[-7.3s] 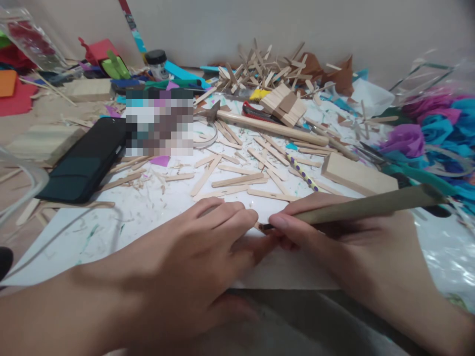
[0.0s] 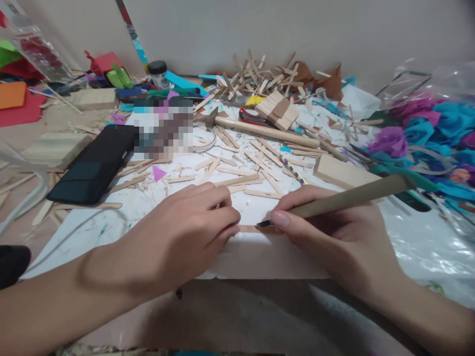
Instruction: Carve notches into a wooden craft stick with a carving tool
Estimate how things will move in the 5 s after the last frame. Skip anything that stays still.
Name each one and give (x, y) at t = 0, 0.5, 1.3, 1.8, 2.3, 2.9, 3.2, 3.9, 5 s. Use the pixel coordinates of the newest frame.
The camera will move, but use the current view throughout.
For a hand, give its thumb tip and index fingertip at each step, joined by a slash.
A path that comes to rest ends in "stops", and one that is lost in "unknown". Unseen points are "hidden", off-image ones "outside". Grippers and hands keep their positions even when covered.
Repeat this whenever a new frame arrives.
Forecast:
carving tool with long olive handle: (335, 202) (329, 212) (327, 224) (322, 214) (321, 221) (318, 201) (327, 225) (313, 202) (307, 200)
left hand: (230, 222)/(231, 235) (225, 225)/(238, 236) (229, 226)/(235, 241) (229, 226)/(229, 244) (229, 226)/(232, 245) (229, 226)/(236, 242) (228, 226)/(237, 241) (228, 228)/(237, 243) (230, 234)/(231, 242)
right hand: (265, 209)/(276, 224) (270, 215)/(273, 235) (264, 225)/(261, 240) (260, 223)/(262, 238) (255, 225)/(257, 240) (261, 211)/(273, 237) (262, 228)/(262, 244) (257, 211)/(268, 231) (256, 213)/(266, 239)

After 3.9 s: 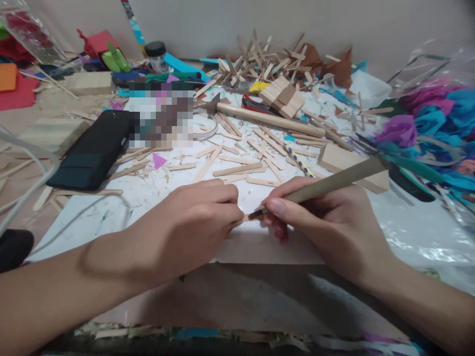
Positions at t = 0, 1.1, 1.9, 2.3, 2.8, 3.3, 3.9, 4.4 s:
carving tool with long olive handle: (321, 187) (313, 186) (322, 212) (314, 189) (321, 196) (315, 189) (330, 215) (321, 187)
left hand: (231, 215)/(239, 230) (233, 221)/(233, 229) (234, 215)/(229, 234) (234, 219)/(236, 230) (237, 216)/(234, 230) (231, 215)/(236, 231) (229, 215)/(230, 235) (232, 216)/(238, 228)
right hand: (261, 197)/(272, 217) (260, 200)/(270, 226) (260, 213)/(261, 228) (256, 208)/(266, 220) (261, 208)/(269, 231) (253, 202)/(264, 217) (257, 215)/(262, 228) (262, 200)/(272, 220)

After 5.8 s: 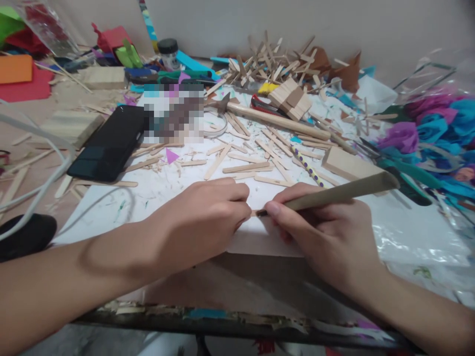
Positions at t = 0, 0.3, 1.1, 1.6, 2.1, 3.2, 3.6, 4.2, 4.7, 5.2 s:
carving tool with long olive handle: (327, 197) (330, 203) (333, 205) (317, 185) (332, 205) (323, 194) (326, 186) (322, 186) (338, 209) (335, 209)
right hand: (268, 201)/(277, 226) (265, 206)/(272, 227) (265, 209)/(273, 226) (269, 194)/(274, 209) (264, 208)/(272, 226) (263, 202)/(271, 220) (269, 194)/(278, 214) (262, 196)/(272, 213) (265, 203)/(270, 222) (260, 199)/(276, 221)

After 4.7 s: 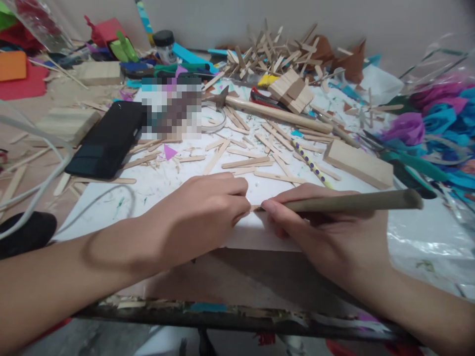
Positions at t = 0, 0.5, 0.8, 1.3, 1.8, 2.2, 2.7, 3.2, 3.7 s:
carving tool with long olive handle: (340, 203) (337, 203) (351, 187) (352, 192) (333, 190) (332, 188) (288, 170) (283, 169) (287, 169)
wooden craft stick: (254, 208) (253, 209) (260, 208) (261, 217) (262, 217) (262, 219) (260, 221) stops
left hand: (240, 204)/(237, 223) (244, 207)/(243, 221) (238, 207)/(245, 217) (238, 201)/(240, 217) (233, 197)/(243, 218) (234, 207)/(236, 220) (232, 197)/(238, 219) (230, 200)/(237, 219) (227, 201)/(233, 221)
right hand: (264, 198)/(270, 217) (260, 194)/(276, 216) (273, 182)/(291, 206) (286, 196)/(289, 199) (270, 205)/(270, 211) (269, 208)/(265, 218) (251, 202)/(263, 210) (253, 204)/(263, 206) (255, 202)/(270, 207)

